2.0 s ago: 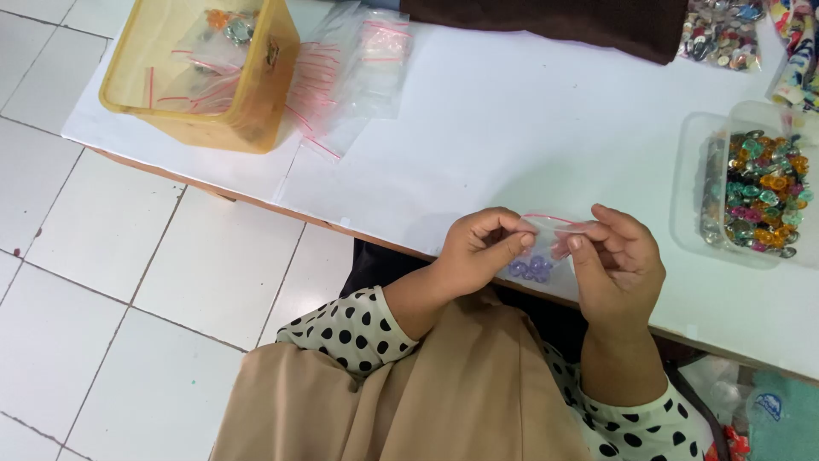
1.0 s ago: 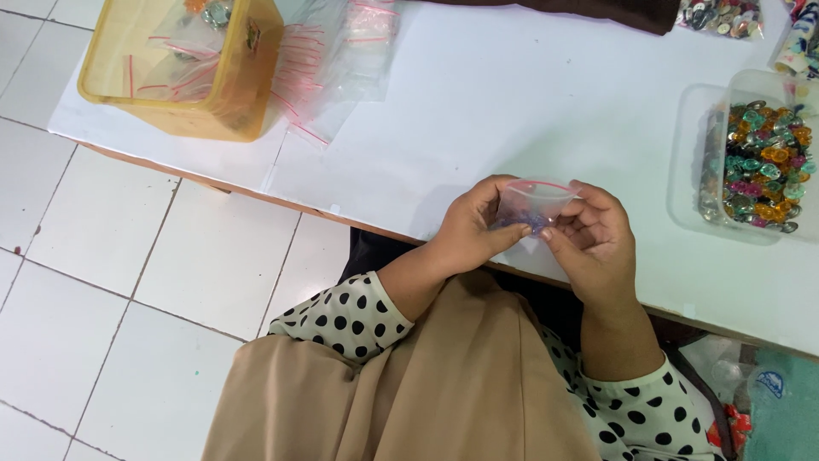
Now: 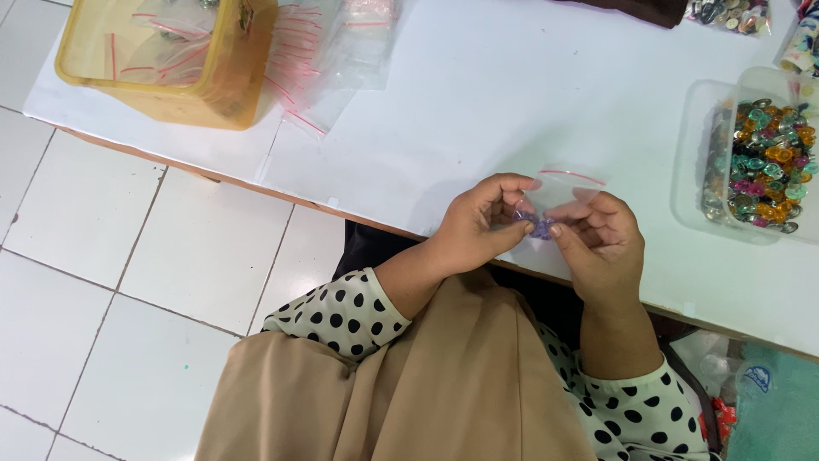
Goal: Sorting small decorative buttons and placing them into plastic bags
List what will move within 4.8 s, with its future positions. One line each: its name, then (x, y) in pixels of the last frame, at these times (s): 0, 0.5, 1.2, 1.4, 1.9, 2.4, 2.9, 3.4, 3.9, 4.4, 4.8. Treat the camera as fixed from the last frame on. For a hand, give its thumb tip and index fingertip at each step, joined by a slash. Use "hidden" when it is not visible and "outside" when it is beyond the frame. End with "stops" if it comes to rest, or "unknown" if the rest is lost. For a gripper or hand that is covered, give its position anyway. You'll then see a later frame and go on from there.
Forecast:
small zip bag of purple buttons: (553, 206) (535, 224) (532, 253) (517, 259) (359, 187) (175, 16) (174, 13) (174, 13) (174, 13) hidden hidden
left hand: (530, 225)/(534, 183) (520, 212)/(520, 212) (510, 240)/(520, 231) (492, 252)/(499, 250) (286, 171)/(300, 159) (74, 21)/outside (340, 186)/(360, 172) (593, 185)/(608, 184) (798, 99)/(797, 85) (787, 87)/(763, 117) (772, 101)/(760, 96)
right hand: (554, 230)/(579, 195) (547, 243)/(559, 214) (571, 239)/(562, 229) (550, 250)/(540, 240) (392, 159)/(394, 150) (203, 4)/outside (393, 169)/(392, 161) (797, 84)/(766, 75) outside/(812, 85) outside/(774, 157) (781, 144)/(756, 96)

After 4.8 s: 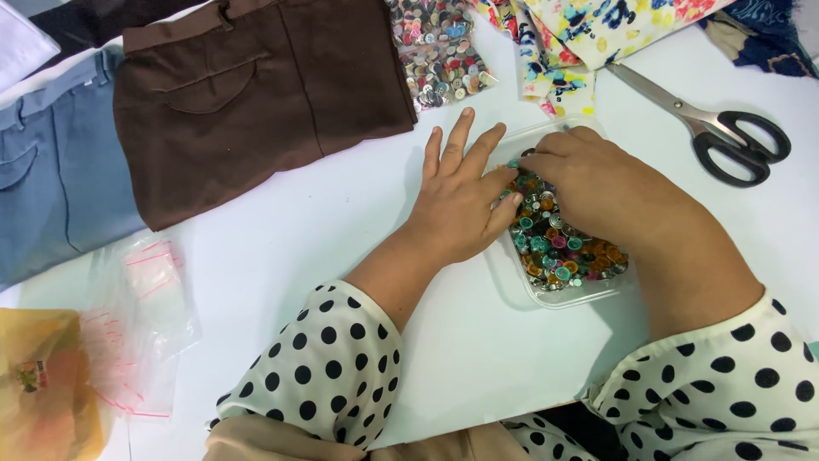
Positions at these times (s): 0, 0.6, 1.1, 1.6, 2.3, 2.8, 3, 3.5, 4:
left hand: (517, 196)/(511, 185) (515, 195)/(514, 207) (516, 207)/(514, 210) (515, 206)/(512, 208) (512, 205)/(508, 205) (511, 204)/(511, 200) (511, 205)/(515, 189) (515, 193)/(515, 184) (517, 200)/(513, 193)
right hand: (570, 194)/(521, 164) (590, 174)/(563, 182) (549, 166)/(546, 158) (590, 191)/(561, 198) (559, 179)/(566, 177) (561, 187)/(559, 181) (556, 189)/(555, 182) (534, 186)/(524, 180) (530, 194)/(523, 188)

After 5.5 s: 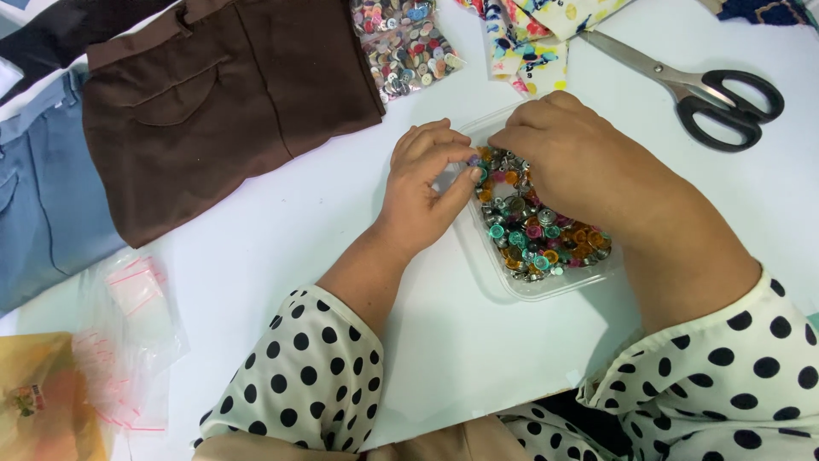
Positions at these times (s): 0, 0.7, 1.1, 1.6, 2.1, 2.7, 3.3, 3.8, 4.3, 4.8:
purple button: (475, 161) (480, 167) (480, 168) (481, 170) (480, 169) (480, 166) (480, 166) (460, 198) (374, 326) (389, 325)
left hand: (476, 168)/(474, 156) (479, 176)/(479, 161) (480, 177)/(479, 163) (481, 178)/(481, 163) (482, 177)/(481, 164) (481, 177)/(481, 162) (479, 178)/(479, 163) (455, 211)/(455, 197) (367, 348)/(361, 337) (365, 327)/(367, 300)
right hand: (549, 161)/(492, 141) (562, 174)/(512, 162) (525, 221)/(510, 231) (564, 143)/(518, 134) (526, 230)/(508, 247) (540, 187)/(516, 191) (525, 212)/(526, 211) (531, 212)/(536, 212) (405, 333)/(415, 339) (513, 172)/(499, 163)

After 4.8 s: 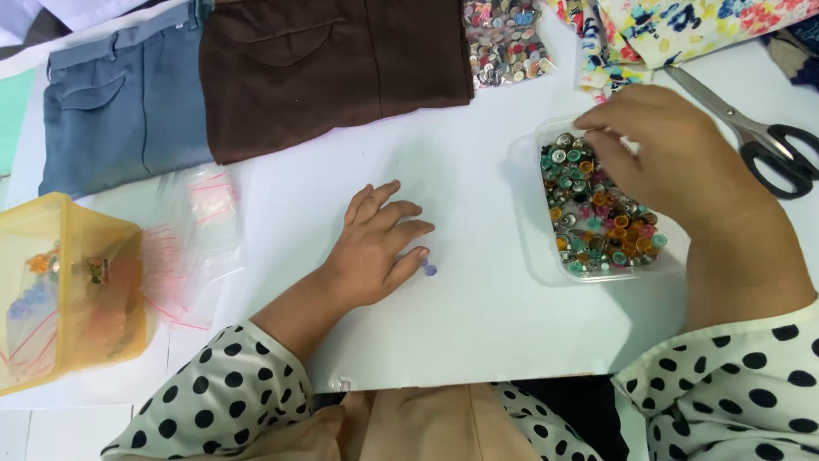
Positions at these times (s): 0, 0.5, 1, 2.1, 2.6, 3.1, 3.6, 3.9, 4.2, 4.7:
left hand: (422, 250)/(427, 229) (557, 238)/(558, 214) (546, 230)/(540, 192) (524, 218)/(529, 182) (416, 275)/(428, 237) (406, 258)/(411, 268) (525, 193)/(538, 183) (541, 158)/(566, 133) (537, 146)/(551, 127) (545, 124)/(550, 131)
right hand: (591, 135)/(581, 125) (587, 154)/(562, 131) (635, 197)/(591, 198) (656, 122)/(603, 115) (637, 128)/(619, 122) (610, 121)/(588, 120) (613, 110)/(599, 92) (605, 119)/(574, 115) (589, 114)/(569, 109) (585, 122)/(584, 124)

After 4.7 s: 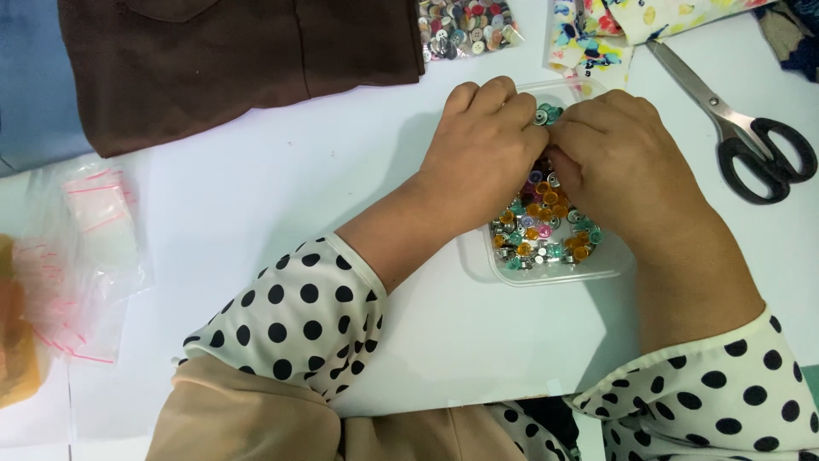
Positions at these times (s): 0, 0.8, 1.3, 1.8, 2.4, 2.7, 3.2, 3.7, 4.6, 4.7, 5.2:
teal button: hidden hidden hidden hidden hidden hidden hidden (511, 142) (376, 304) (375, 302) (366, 310)
left hand: (515, 142)/(521, 153) (387, 310)/(381, 299) (388, 312)/(381, 294) (429, 242)/(432, 230) (499, 147)/(509, 136) (495, 127)/(504, 131) (505, 149)/(501, 130) (502, 152)/(508, 145) (366, 314)/(362, 306) (367, 312)/(360, 305) (359, 315)/(350, 306)
right hand: (561, 141)/(560, 146) (403, 325)/(415, 320) (410, 335)/(401, 324) (581, 150)/(570, 144) (567, 158)/(544, 152) (532, 184)/(538, 150) (503, 230)/(499, 203) (532, 216)/(520, 207) (395, 329)/(394, 335) (386, 323)/(386, 327) (567, 218)/(558, 216)

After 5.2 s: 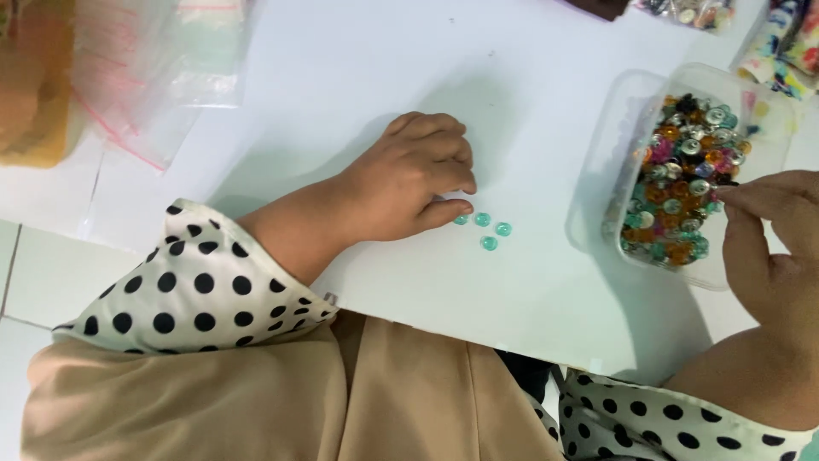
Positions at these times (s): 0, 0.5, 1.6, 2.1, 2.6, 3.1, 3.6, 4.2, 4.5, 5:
teal button: hidden hidden hidden (524, 167) (451, 178) (459, 185) stops
teal button: hidden hidden hidden (709, 181) (589, 190) (492, 196) stops
left hand: (468, 208)/(464, 195) (551, 200)/(553, 187) (644, 180)/(639, 192) (513, 171)/(526, 160) (445, 171)/(435, 174) (479, 170)/(483, 145) (654, 159)/(647, 164) (645, 174)/(632, 165) (625, 148)/(645, 144) (447, 175)/(454, 170)
right hand: (737, 194)/(724, 189) (697, 254)/(704, 235) (732, 208)/(740, 190) (717, 183)/(739, 178) (510, 189)/(493, 188) (739, 173)/(724, 154) (648, 203)/(675, 195) (686, 182)/(687, 192) (712, 156)/(728, 153) (523, 201)/(521, 205)

